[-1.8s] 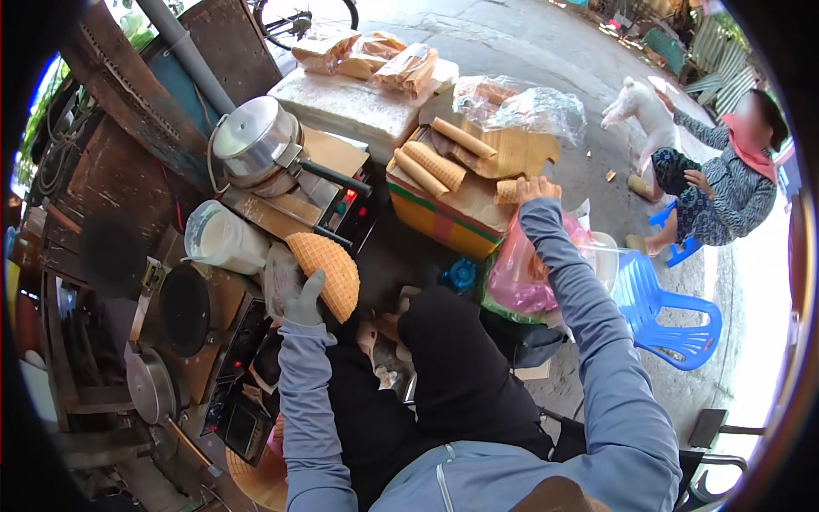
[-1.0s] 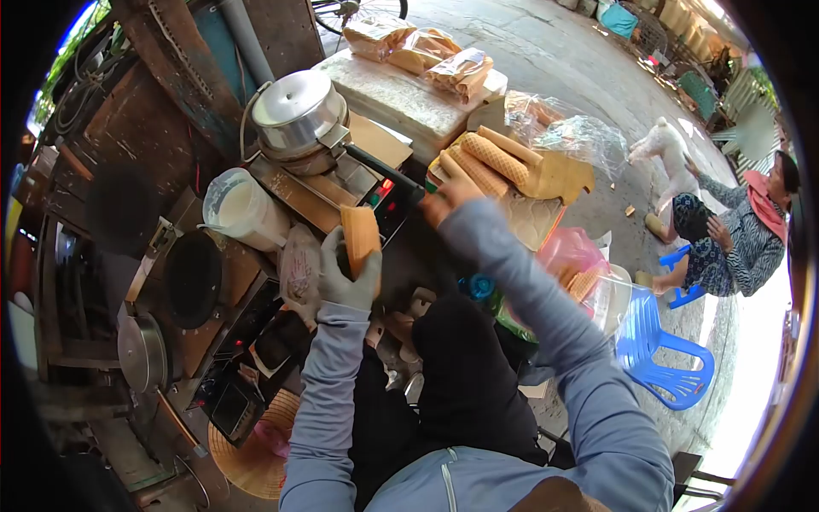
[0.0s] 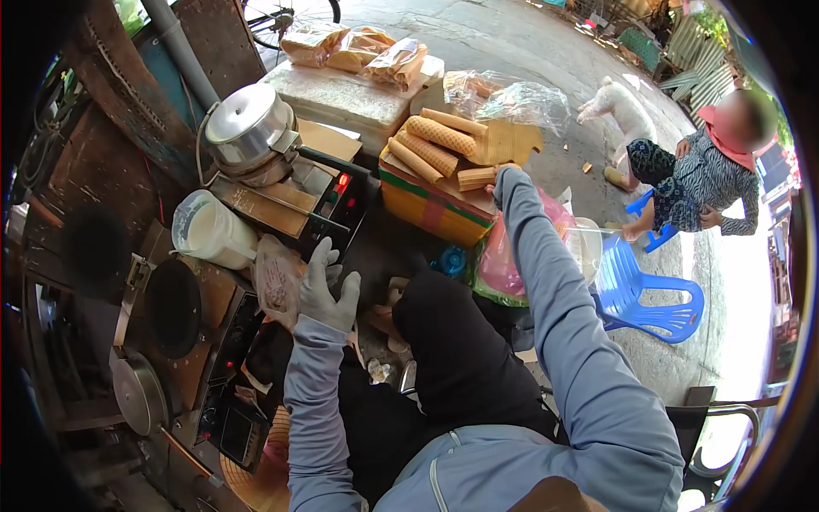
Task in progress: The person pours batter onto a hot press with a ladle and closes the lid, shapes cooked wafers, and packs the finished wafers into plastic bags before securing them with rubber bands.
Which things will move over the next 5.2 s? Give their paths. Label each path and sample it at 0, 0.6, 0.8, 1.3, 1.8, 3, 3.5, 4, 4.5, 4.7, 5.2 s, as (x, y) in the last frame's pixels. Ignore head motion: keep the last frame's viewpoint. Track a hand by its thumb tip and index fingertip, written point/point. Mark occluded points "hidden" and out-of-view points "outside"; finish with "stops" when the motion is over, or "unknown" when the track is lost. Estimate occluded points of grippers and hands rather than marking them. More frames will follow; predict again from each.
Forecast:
folded golden wafer: (477, 178) (458, 195) (458, 195) hidden hidden hidden hidden hidden hidden hidden hidden
long-handled metal ladle: hidden hidden hidden hidden (205, 223) (200, 230) (200, 224) (209, 201) (225, 193) (224, 198) (247, 177)
left hand: (354, 278)/(325, 242) (358, 305)/(351, 285) (351, 301)/(346, 287) (353, 316)/(350, 309) (345, 306)/(338, 294) (349, 302)/(341, 289) (333, 303)/(327, 286) (322, 312)/(312, 292) (324, 310)/(315, 291) stops
right hand: (492, 162)/(494, 177) (294, 169)/(294, 166) (189, 248)/(182, 235) (186, 246)/(181, 239) (203, 220)/(204, 216) (184, 214)/(193, 204) (185, 206)/(197, 205) (207, 147)/(213, 149) (243, 129)/(243, 134) (238, 134)/(240, 139) (269, 110)/(268, 114)

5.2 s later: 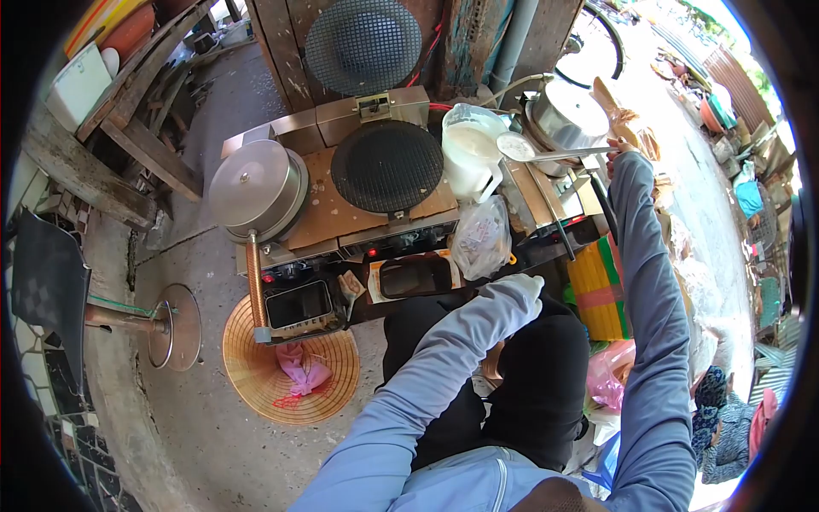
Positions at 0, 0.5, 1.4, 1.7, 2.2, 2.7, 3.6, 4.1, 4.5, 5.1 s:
long-handled metal ladle: (550, 154) (482, 98) (441, 131) (423, 122) (401, 155) (443, 140) (421, 163) (435, 128) (457, 112) (546, 174)
right hand: (614, 140)/(605, 138) (560, 66)/(548, 72) (486, 80)/(488, 89) (467, 83)/(468, 91) (458, 101)/(451, 111) (483, 95)/(486, 103) (475, 109)/(473, 121) (469, 107)/(471, 108) (544, 103)/(533, 109) (518, 241)/(546, 189)

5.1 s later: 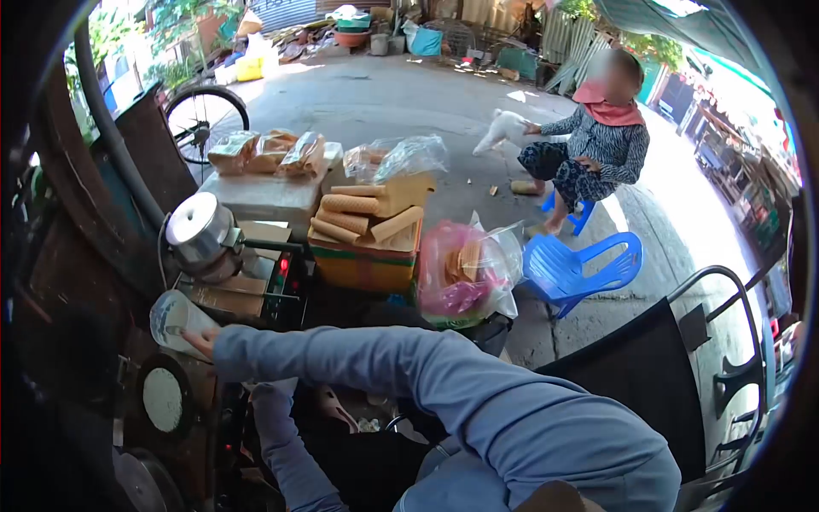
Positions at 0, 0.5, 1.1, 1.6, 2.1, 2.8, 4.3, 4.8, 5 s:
left hand: (291, 370)/(289, 365) (385, 363)/(383, 359) (362, 406)/(354, 401) (359, 380)/(349, 372) (346, 384)/(337, 376) (347, 382)/(337, 376) (348, 382)/(338, 375) (345, 387)/(335, 381) (344, 388)/(335, 381)
right hand: (212, 375)/(189, 329) (383, 375)/(384, 367) (381, 431)/(375, 417) (363, 446)/(361, 438) (368, 440)/(365, 428) (362, 432)/(365, 430) (367, 446)/(367, 426) (367, 438)/(368, 430) (368, 439)/(370, 430)

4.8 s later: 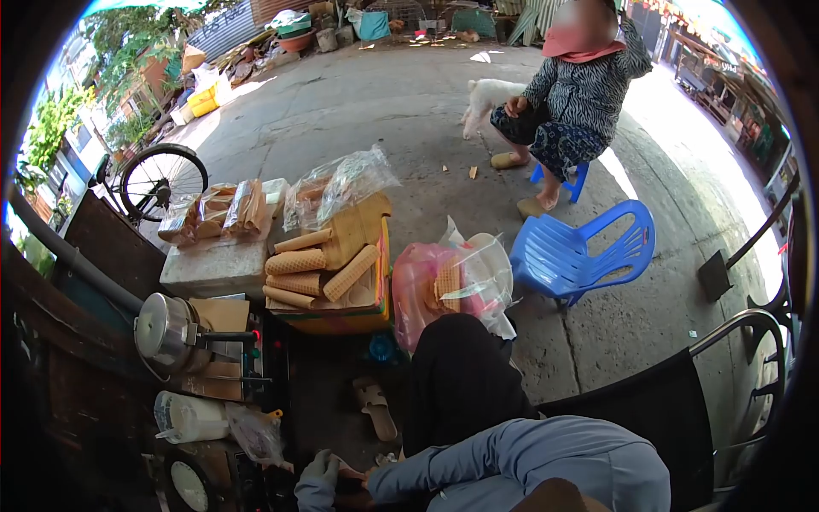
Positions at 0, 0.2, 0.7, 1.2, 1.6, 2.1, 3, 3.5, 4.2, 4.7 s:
left hand: (335, 460)/(328, 451) (335, 460)/(328, 450) (334, 461)/(328, 455) (335, 461)/(328, 454) (334, 461)/(328, 455) (336, 459)/(328, 450) (335, 459)/(326, 445) (343, 440)/(338, 432) (332, 449)/(327, 441) (332, 446)/(327, 438)
right hand: (369, 498)/(372, 486) (370, 500)/(373, 486) (370, 505)/(375, 486) (371, 505)/(376, 486) (370, 506)/(376, 485) (395, 491)/(394, 478) (560, 418)/(559, 389) (560, 415)/(547, 381) (551, 405)/(549, 377) (551, 405)/(548, 377)

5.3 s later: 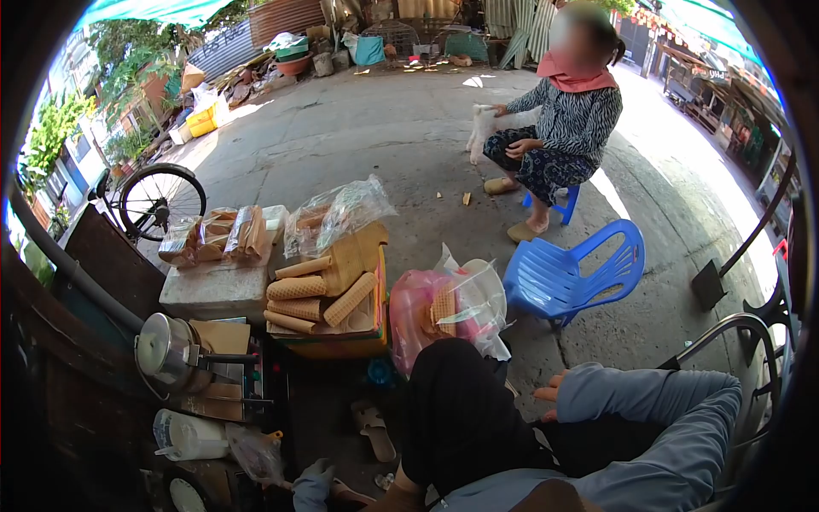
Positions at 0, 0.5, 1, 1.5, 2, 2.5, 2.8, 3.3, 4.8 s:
round waffle press lid with copper-colored handle: hidden hidden hidden hidden (112, 476) (112, 476) (112, 476) (111, 464) (178, 499)
left hand: (332, 467)/(327, 461) (331, 471)/(325, 459) (329, 468)/(327, 460) (318, 445)/(318, 447) (188, 337)/(198, 333) (238, 345)/(241, 341) (142, 413)/(127, 403) unknown

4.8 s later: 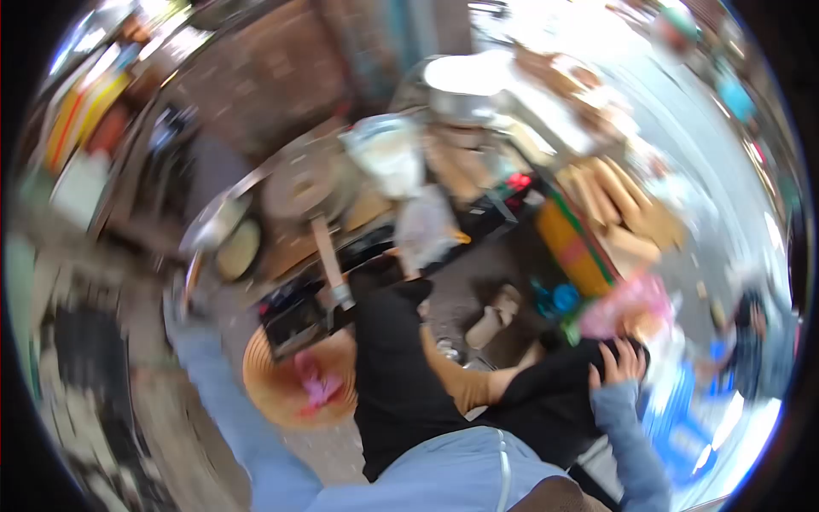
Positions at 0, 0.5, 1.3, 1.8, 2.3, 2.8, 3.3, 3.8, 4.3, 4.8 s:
folded golden wafer: (646, 328) (646, 328) (646, 328) (646, 328) (646, 328) (646, 328) (669, 328) (710, 304) (557, 353) hidden
round waffle press lid with copper-colored handle: (214, 223) (237, 231) hidden hidden hidden hidden hidden hidden hidden hidden
clear plastic bag of wafers: (655, 339) (655, 339) (656, 335) (643, 329) (644, 333) (649, 322) (673, 310) (699, 285) (545, 304) (463, 339)
left hand: (200, 303)/(198, 292) (288, 269)/(265, 249) (459, 315)/(460, 297) (458, 316)/(460, 297) (456, 320)/(456, 296) (455, 319)/(453, 298) (454, 315)/(456, 294) (449, 312)/(453, 295) (446, 287)/(445, 275) (495, 323)/(497, 318)
right hand: (597, 369)/(609, 346) (537, 349)/(541, 351) (678, 341)/(691, 340) (655, 349)/(657, 355) (652, 378)/(658, 389) (654, 361)/(653, 366) (709, 318)/(708, 323) (763, 307)/(763, 307) (610, 315)/(618, 311) (499, 332)/(500, 329)

